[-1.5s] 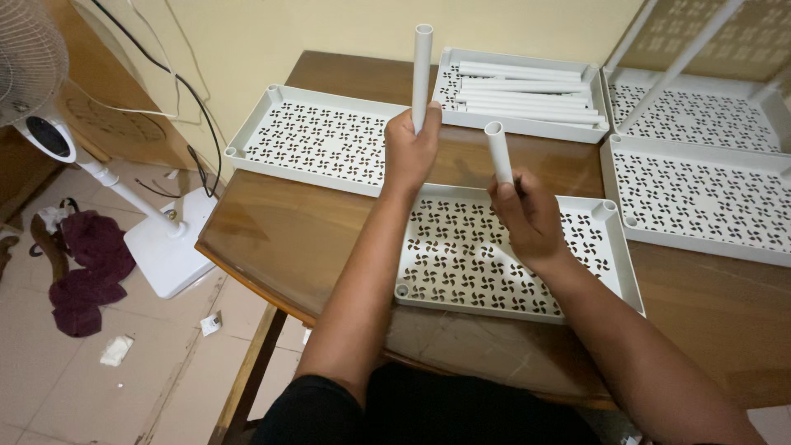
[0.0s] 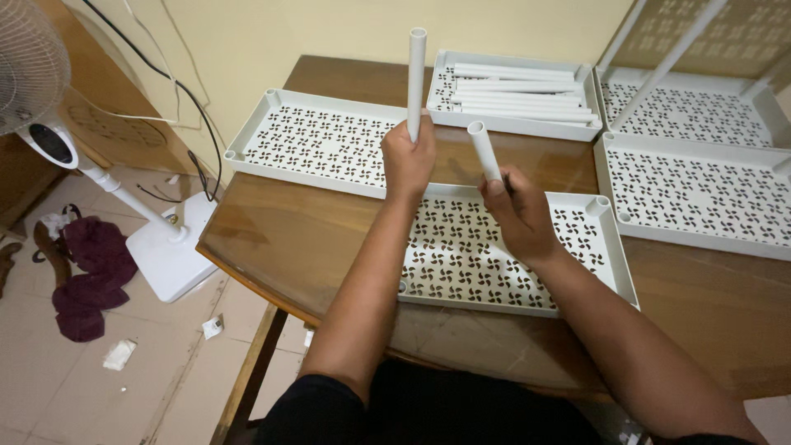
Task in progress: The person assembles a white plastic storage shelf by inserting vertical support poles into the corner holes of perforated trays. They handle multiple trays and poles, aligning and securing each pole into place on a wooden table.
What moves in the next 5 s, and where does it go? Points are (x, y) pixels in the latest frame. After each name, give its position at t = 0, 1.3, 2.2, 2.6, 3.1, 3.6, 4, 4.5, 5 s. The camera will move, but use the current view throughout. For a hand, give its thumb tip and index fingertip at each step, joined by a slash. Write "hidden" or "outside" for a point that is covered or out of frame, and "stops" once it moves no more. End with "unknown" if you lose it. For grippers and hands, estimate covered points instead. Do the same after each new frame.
white perforated tray: (507, 251) (507, 251) (507, 224) (501, 209) (493, 216) (496, 223) (503, 235) (501, 242) (498, 240)
white plastic pole: (414, 108) (411, 119) (406, 121) (407, 124) (418, 141) (406, 154) (422, 118) (649, 99) (649, 99)
white plastic pole: (493, 180) (510, 221) (516, 252) (520, 246) (537, 244) (527, 255) (473, 280) (545, 219) (568, 200)
left hand: (427, 111)/(422, 148) (421, 119)/(425, 143) (406, 124)/(409, 145) (398, 122)/(400, 149) (406, 140)/(397, 174) (405, 158)/(392, 154) (419, 184)/(393, 141) (441, 265)/(442, 218) (467, 302)/(486, 282)
right hand: (492, 185)/(483, 193) (467, 242)/(489, 224) (489, 287)/(488, 274) (496, 273)/(503, 267) (528, 270)/(523, 256) (508, 287)/(505, 274) (470, 298)/(469, 285) (513, 229)/(507, 219) (543, 206)/(531, 183)

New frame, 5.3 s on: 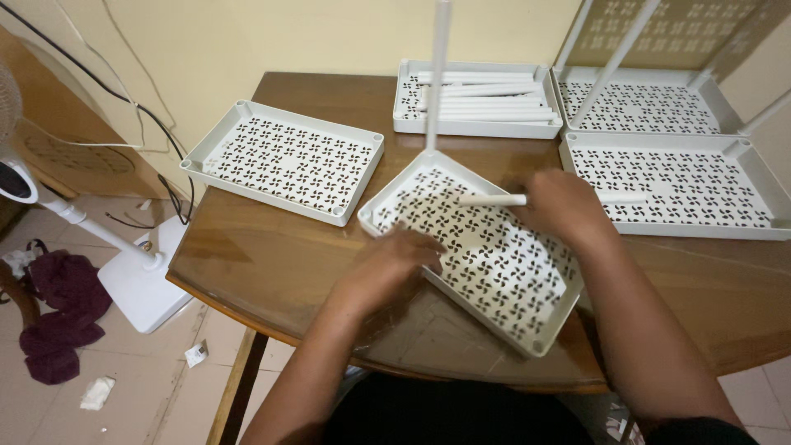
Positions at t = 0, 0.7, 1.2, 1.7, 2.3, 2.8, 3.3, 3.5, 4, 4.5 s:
white perforated tray: (476, 250) (467, 244) (478, 257) (476, 259) (480, 281) stops
white plastic pole: (552, 199) (548, 203) (516, 167) (447, 99) (408, 119) (422, 111) (429, 121) stops
left hand: (419, 272)/(436, 269) (411, 237)/(408, 201) (460, 225)/(454, 185) (452, 117)/(459, 116) (414, 121)/(424, 122) (424, 119)/(438, 128) (458, 123)/(428, 152) (454, 123)/(435, 146) (441, 126)/(444, 131) (453, 116)/(438, 149)
right hand: (511, 210)/(505, 194) (502, 220)/(513, 208) (502, 168)/(488, 162) (469, 176)/(463, 159) (463, 219)/(468, 179) stops

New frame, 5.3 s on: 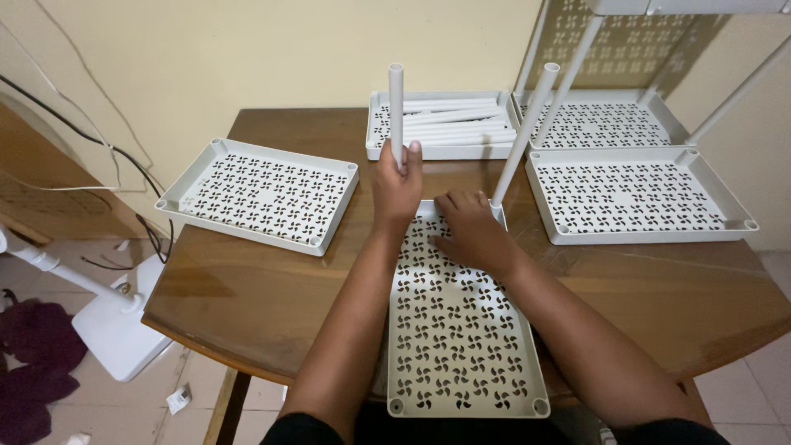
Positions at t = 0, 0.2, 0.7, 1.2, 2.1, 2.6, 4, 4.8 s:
left hand: (416, 144)/(414, 155) (417, 137)/(411, 168) (414, 146)/(408, 168) (407, 146)/(406, 149) (409, 146)/(405, 171) (409, 146)/(406, 163) (409, 144)/(402, 170) (412, 160)/(408, 156)

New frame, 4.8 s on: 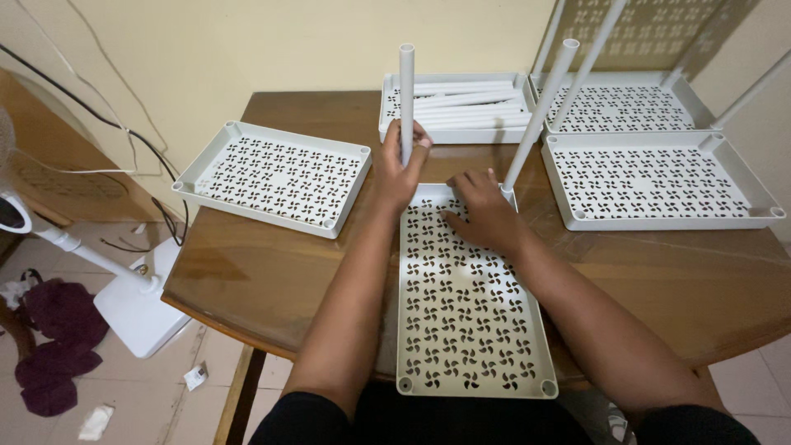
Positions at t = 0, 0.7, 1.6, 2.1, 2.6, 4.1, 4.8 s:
white perforated tray: (466, 283) (465, 283) (466, 286) (464, 279) (467, 273) (446, 256) (450, 257)
white plastic pole: (538, 119) (538, 119) (539, 127) (539, 121) (518, 88) stops
white plastic pole: (407, 122) (405, 124) (410, 130) (414, 119) (409, 113) (395, 68) (395, 68)
white plastic pole: hidden hidden hidden hidden hidden (461, 116) (558, 36)
left hand: (426, 141)/(422, 137) (433, 129)/(421, 141) (426, 134)/(413, 158) (426, 156)/(420, 162) (417, 175)/(416, 162) (410, 153)/(404, 146) (398, 173)/(397, 140)
right hand: (444, 218)/(449, 186) (527, 152)/(551, 135) (513, 132)/(516, 155) (512, 133)/(515, 150) (543, 134)/(525, 139) (457, 126)/(453, 115) (552, 26)/(548, 25)

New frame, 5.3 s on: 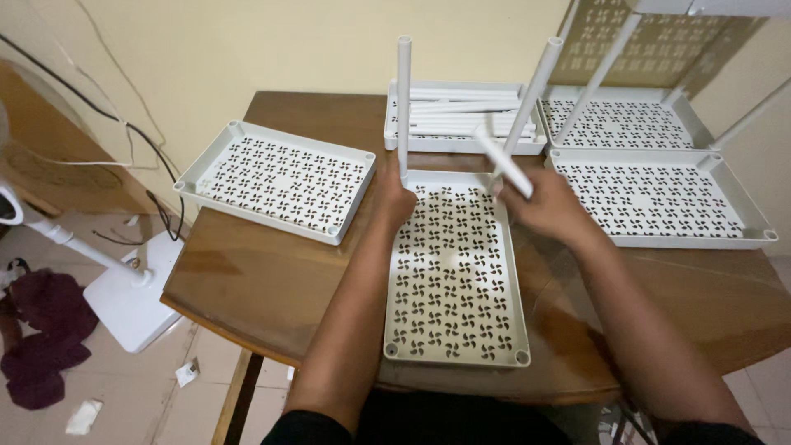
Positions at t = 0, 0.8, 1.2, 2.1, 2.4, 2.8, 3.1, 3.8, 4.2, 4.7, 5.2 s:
white perforated tray: (451, 261) (459, 225) (456, 223) (459, 220) (456, 216) (462, 233) (467, 246) (451, 249) (447, 243) (440, 248) (438, 247)
white plastic pole: (517, 179) (509, 174) (554, 156) (589, 228) (501, 292) (503, 320) (555, 304) (542, 250) (597, 142) (588, 132) (581, 133)
left hand: (400, 191)/(400, 143) (456, 205)/(464, 185) (477, 285)/(483, 221) (477, 283)/(484, 219) (468, 268)/(479, 218) (468, 252)/(467, 235) (472, 258)/(467, 241) (473, 288)/(470, 230) (469, 282)/(459, 229) (480, 254)/(467, 202) (479, 254)/(476, 190)
right hand: (499, 196)/(503, 188) (507, 181)/(510, 169) (535, 165)/(527, 167) (560, 236)/(563, 259) (494, 304)/(494, 284) (507, 316)/(485, 313) (558, 316)/(537, 301) (549, 259)/(542, 253) (564, 165)/(553, 175) (564, 136)/(560, 160) (555, 137)/(559, 162)

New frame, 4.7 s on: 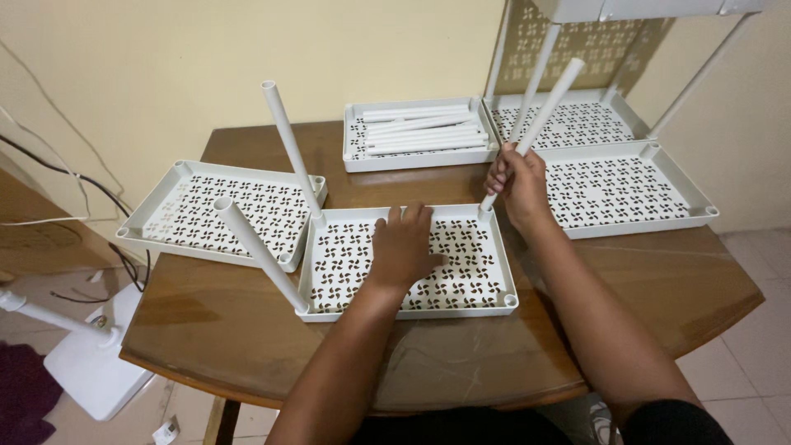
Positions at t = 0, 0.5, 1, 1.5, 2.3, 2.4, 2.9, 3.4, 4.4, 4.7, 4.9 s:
white plastic pole: (529, 137) (522, 139) (505, 146) (508, 141) (502, 143) (502, 145) (503, 141) stops
left hand: (446, 263)/(428, 214) (446, 263)/(435, 202) (458, 278)/(447, 207) (458, 275)/(447, 207) (459, 273)/(445, 205) (458, 273)/(446, 205) (456, 268)/(445, 206) (454, 269)/(436, 221) stops
right hand: (508, 143)/(508, 165) (500, 144)/(507, 167) (487, 146)/(493, 179) (487, 147)/(493, 174) (481, 142)/(483, 170) (481, 144)/(484, 173) (482, 143)/(489, 171) (484, 137)/(484, 164) (478, 145)/(491, 167) stops

